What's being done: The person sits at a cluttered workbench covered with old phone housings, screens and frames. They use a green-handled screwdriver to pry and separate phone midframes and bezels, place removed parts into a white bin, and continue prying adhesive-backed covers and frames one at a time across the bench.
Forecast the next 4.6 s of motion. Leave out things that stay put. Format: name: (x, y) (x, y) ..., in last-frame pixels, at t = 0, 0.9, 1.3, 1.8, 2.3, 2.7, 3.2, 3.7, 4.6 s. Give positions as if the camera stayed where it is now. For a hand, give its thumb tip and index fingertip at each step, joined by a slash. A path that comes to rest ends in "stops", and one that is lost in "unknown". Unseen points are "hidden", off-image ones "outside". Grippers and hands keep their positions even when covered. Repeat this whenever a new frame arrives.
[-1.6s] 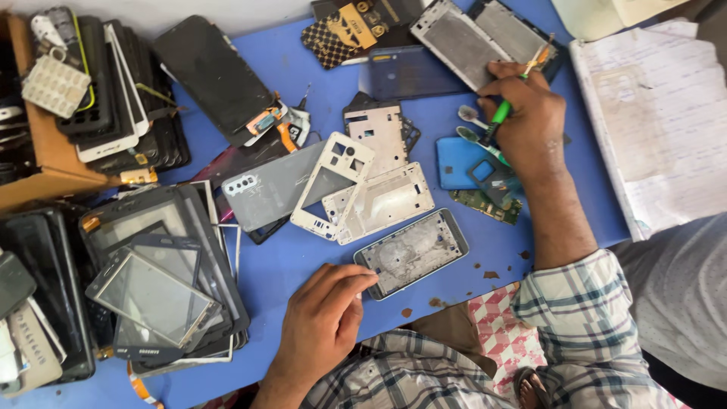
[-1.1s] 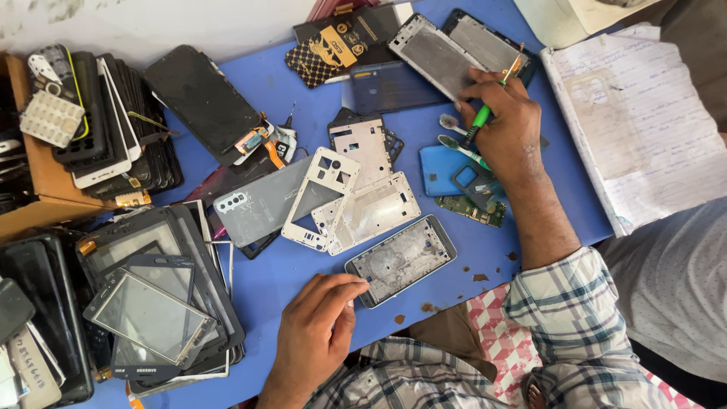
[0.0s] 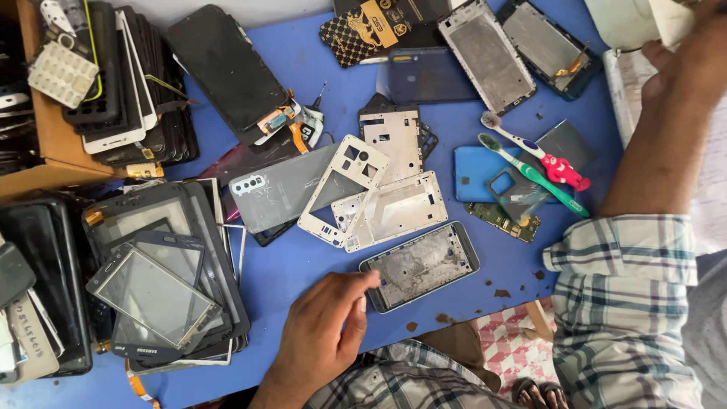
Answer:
green-handled screwdriver: (705, 17) (578, 41) (544, 77) (528, 131) (514, 152) (512, 152) (521, 139) (514, 121) (518, 99)
white plastic bin: (642, 20) (448, 63) (407, 74) (391, 112) (383, 121) (381, 124) (391, 103) (387, 90) (391, 88)
rubber-banded bundle of white and black phones: hidden (424, 22) (413, 21) (420, 121) (409, 117) (399, 126) (374, 130) (364, 97) (387, 78)
left hand: (361, 304)/(370, 273) (436, 192)/(404, 102) (427, 150)/(377, 56) (415, 133)/(417, 111) (400, 119)/(387, 82) (392, 127)/(384, 98) (376, 138)/(353, 108) (372, 120)/(341, 76) (352, 129)/(335, 79)
right hand: outside (553, 37)/(552, 32) (508, 52)/(511, 55) (501, 101)/(493, 98) (478, 114)/(484, 116) (479, 110)/(484, 118) (490, 98)/(493, 105) (487, 81)/(492, 82) (487, 67)/(492, 67)

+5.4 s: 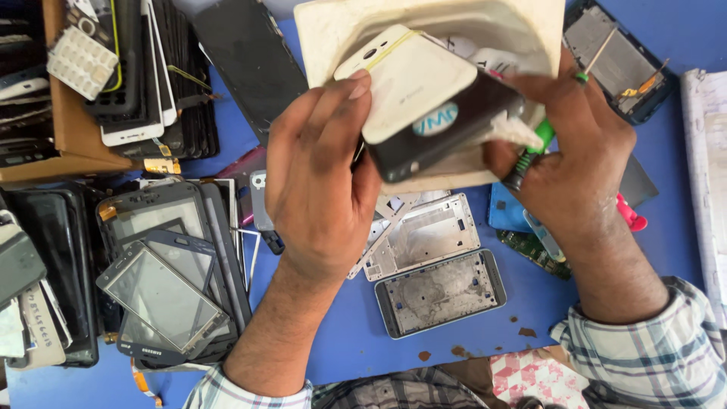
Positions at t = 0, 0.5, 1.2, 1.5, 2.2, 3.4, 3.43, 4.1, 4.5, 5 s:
green-handled screwdriver: (542, 136) (563, 146) (577, 138) (572, 138) (559, 142) (545, 149) (546, 149) (558, 138) (560, 140) (562, 130)
white plastic bin: (429, 85) (442, 87) (443, 89) (442, 89) (432, 90) (414, 98) stops
rubber-banded bundle of white and black phones: (426, 102) (418, 108) (418, 107) (431, 114) (439, 124) (417, 117) (417, 117) (420, 122) (422, 115) (437, 111)
left hand: (367, 135)/(362, 91) (379, 132)/(351, 99) (376, 134)/(356, 98) (373, 132)/(369, 108) (389, 135)/(381, 114) (357, 148)/(353, 99) (357, 148)/(354, 98) (365, 128)/(366, 106) (372, 125)/(375, 101) (403, 139)/(412, 103)
right hand: (485, 123)/(523, 78) (547, 86)/(556, 100) (562, 86)/(558, 98) (549, 84)/(556, 89) (538, 90)/(544, 96) (503, 119)/(501, 92) (503, 120)/(503, 89) (501, 124)/(520, 73) (503, 126)/(522, 75) (505, 112)/(523, 61)

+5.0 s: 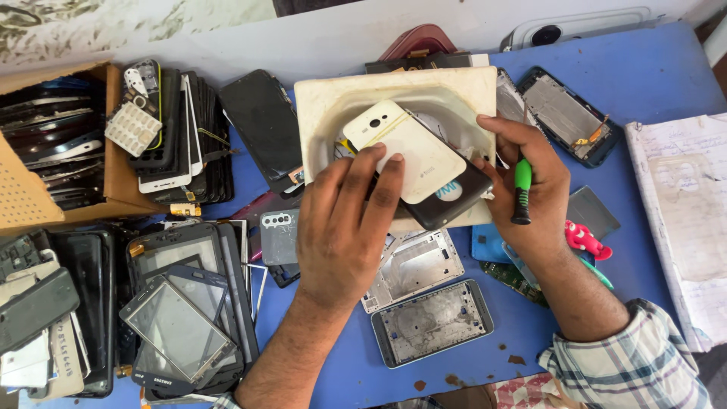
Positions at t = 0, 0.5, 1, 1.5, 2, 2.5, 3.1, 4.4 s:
green-handled screwdriver: (523, 175) (527, 175) (534, 179) (520, 188) (517, 189) (516, 194) (529, 170) (647, 127)
white plastic bin: (398, 148) (400, 150) (423, 152) (407, 158) (403, 163) (399, 158) (408, 151) (513, 96)
rubber-banded bundle of white and black phones: (415, 162) (420, 168) (415, 163) (417, 143) (395, 157) (429, 162) (430, 116) hidden
left hand: (389, 185)/(394, 157) (389, 190)/(397, 160) (385, 174)/(380, 152) (375, 173)/(380, 125) (338, 180)/(360, 132) (392, 179)/(406, 139) (415, 146)/(399, 101) (399, 203)/(371, 169)
right hand: (476, 161)/(484, 121) (481, 159)/(489, 125) (485, 158)/(497, 130) (485, 162)/(493, 133) (485, 164)/(489, 133) (491, 174)/(490, 138) (492, 153)/(513, 110) (604, 102)/(629, 81)

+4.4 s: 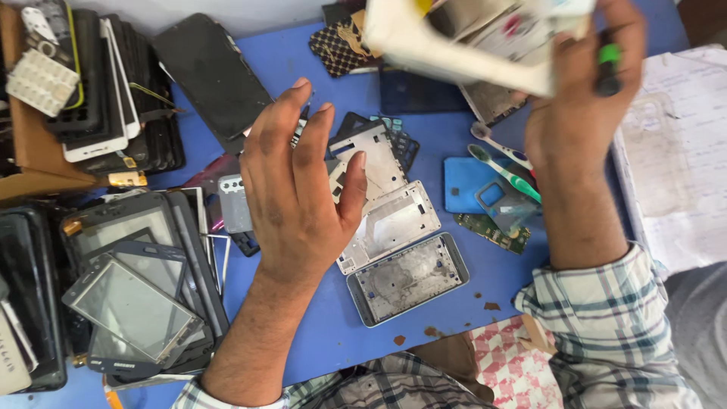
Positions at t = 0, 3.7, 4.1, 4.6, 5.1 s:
green-handled screwdriver: (610, 57) (548, 81) (538, 74) (519, 84) (518, 84)
black phone screen with orange flex cable: (212, 77) (212, 77) (211, 60) (214, 64) (232, 78)
left hand: (361, 148)/(325, 108) (287, 139)/(232, 120) (300, 118)/(220, 79) (292, 113)/(226, 85) (280, 114)/(214, 84)
right hand: (568, 32)/(593, 8) (543, 32)/(525, 35) (538, 59)/(520, 55) (509, 58)/(500, 64) (509, 61)/(497, 66)

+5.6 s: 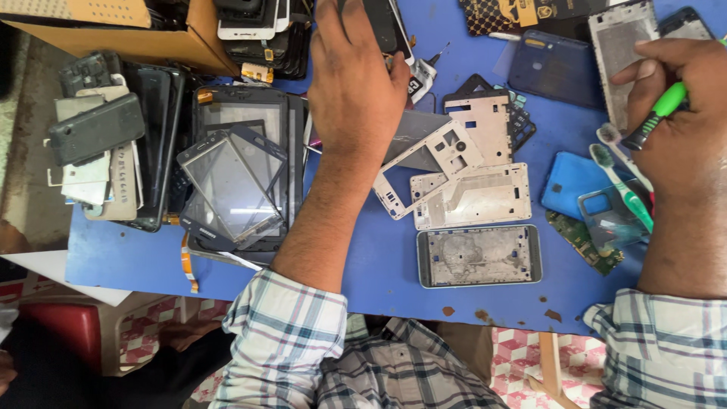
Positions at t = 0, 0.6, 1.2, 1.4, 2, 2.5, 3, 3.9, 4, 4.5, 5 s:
green-handled screwdriver: (669, 99) (636, 113) (623, 106) (576, 122) (563, 125) (566, 126) (561, 130) (554, 151) (549, 153) stops
white phone midframe with cutouts: (427, 169) (427, 169) (441, 161) (445, 158) (441, 150) (448, 150) (462, 84) (484, 135) (480, 138) (486, 138) (489, 143)
black phone screen with orange flex cable: (378, 20) (375, 9) (357, 7) stops
grey metal phone chassis: (627, 59) (626, 41) (629, 38) (630, 63) stops
left hand: (398, 58)/(352, 1) (410, 55)/(368, 5) (480, 162)/(463, 109) (473, 162)/(460, 107) (459, 180)/(442, 94) (458, 176)/(462, 81) (477, 109)/(466, 41) (459, 89)/(494, 65) (455, 83)/(493, 74) (458, 82)/(500, 71) (467, 84)/(503, 81)
right hand: (662, 71)/(651, 68) (577, 93)/(603, 67) (606, 71)/(616, 55) (563, 95)/(578, 94) (548, 105)/(568, 105) (551, 104)/(574, 108) (554, 104)/(581, 122) (501, 143)/(508, 140) (499, 145)/(508, 142) (509, 135)/(512, 140) (506, 134)/(518, 141)

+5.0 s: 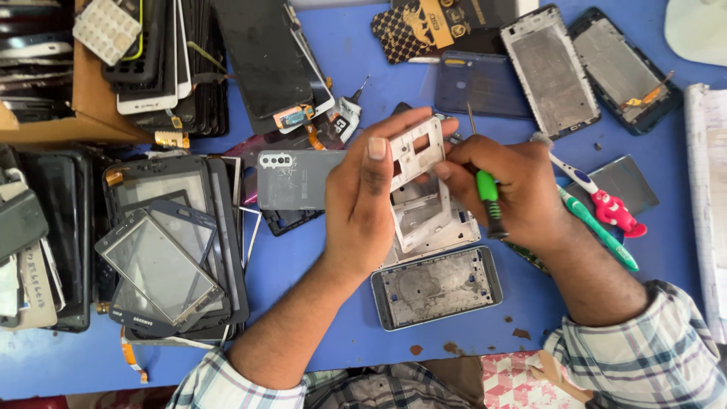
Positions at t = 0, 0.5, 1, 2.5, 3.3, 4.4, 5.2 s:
green-handled screwdriver: (486, 185) (497, 186) (510, 178) (576, 142) (577, 136) (591, 127) (559, 106)
white phone midframe with cutouts: (420, 184) (425, 191) (426, 181) (499, 150) (503, 156) (518, 148) (499, 112)
white phone frame with silver plate: (429, 235) (429, 235) (429, 235) (439, 229) (440, 228) (440, 213) (365, 193)
left hand: (376, 142)/(421, 121) (388, 143)/(425, 137) (381, 135)/(421, 143) (448, 219)/(434, 190) (442, 224)/(432, 197) (423, 167)/(425, 158) (370, 143)/(412, 149)
right hand: (440, 166)/(454, 171) (446, 163)/(452, 169) (460, 151)/(463, 164) (559, 118)/(533, 138) (550, 108)/(539, 133) (560, 102)/(542, 128) (537, 81)/(535, 92)

